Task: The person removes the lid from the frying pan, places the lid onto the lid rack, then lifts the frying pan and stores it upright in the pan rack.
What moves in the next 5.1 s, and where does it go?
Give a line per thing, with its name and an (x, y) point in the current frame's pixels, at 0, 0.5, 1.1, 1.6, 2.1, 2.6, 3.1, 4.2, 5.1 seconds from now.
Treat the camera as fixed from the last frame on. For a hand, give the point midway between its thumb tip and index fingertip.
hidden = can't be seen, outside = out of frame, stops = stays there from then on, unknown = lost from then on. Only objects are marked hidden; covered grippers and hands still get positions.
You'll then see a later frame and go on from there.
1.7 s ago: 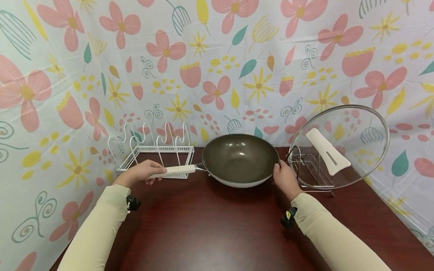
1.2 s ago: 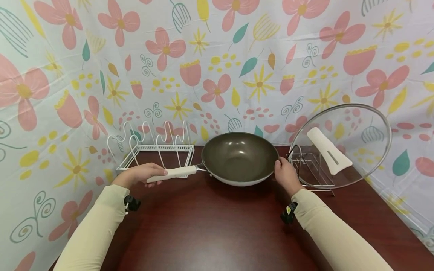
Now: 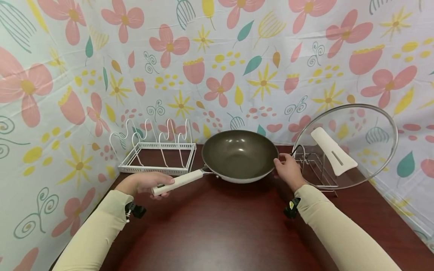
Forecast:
left hand: (180, 186) (184, 190) (191, 196) (200, 201) (201, 201) (206, 190) (216, 195) (227, 203) (238, 206)
right hand: (285, 157) (284, 157) (283, 157) (282, 161) (261, 181) (241, 191) (244, 191) (249, 191) (251, 195)

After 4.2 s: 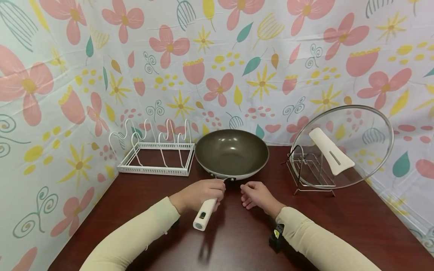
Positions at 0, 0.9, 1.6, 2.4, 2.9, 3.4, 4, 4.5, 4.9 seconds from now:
left hand: (226, 203) (237, 205) (246, 205) (245, 199) (241, 198) (241, 201) (231, 181) (231, 185) (239, 187)
right hand: (248, 190) (250, 194) (252, 198) (252, 197) (251, 198) (252, 198) (255, 199) stops

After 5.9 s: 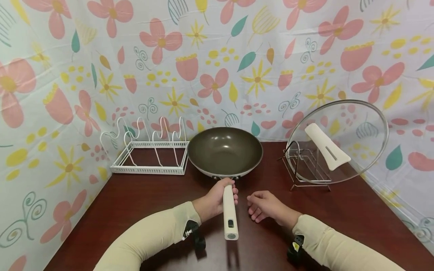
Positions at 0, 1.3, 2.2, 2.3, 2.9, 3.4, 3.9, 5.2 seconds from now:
white frying pan with dark interior: (225, 154) (225, 154) (225, 153) (226, 153) (227, 143) (222, 127) (219, 111) (206, 98)
left hand: (241, 185) (241, 184) (239, 183) (239, 184) (242, 180) (241, 169) (240, 163) (229, 161)
right hand: (255, 202) (241, 195) (247, 196) (247, 196) (244, 201) (237, 199) (229, 201) (219, 199)

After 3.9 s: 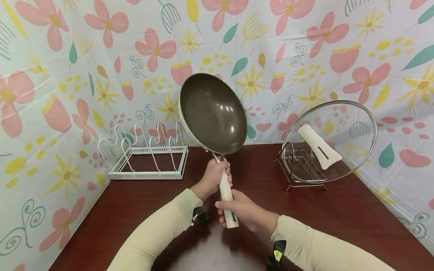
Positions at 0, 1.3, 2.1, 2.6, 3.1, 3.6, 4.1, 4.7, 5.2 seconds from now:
white frying pan with dark interior: (213, 115) (200, 103) (178, 95) (163, 92) (152, 89) (141, 84) (127, 85) (123, 93) (127, 100)
left hand: (236, 165) (224, 163) (205, 157) (194, 153) (183, 150) (173, 148) (162, 148) (156, 154) (153, 159)
right hand: (225, 202) (215, 201) (197, 193) (187, 192) (177, 192) (166, 186) (159, 190) (153, 197) (149, 206)

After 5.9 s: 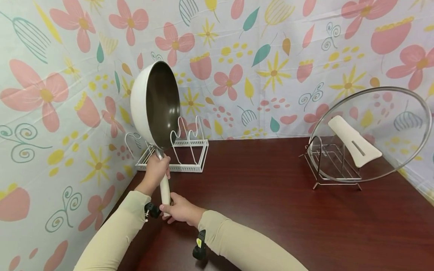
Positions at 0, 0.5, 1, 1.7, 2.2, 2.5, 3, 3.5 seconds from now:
white frying pan with dark interior: (155, 107) (158, 115) (161, 120) (164, 125) (166, 128) stops
left hand: (176, 159) (176, 163) (176, 167) (177, 171) stops
right hand: (168, 205) (167, 210) (167, 213) (167, 216) stops

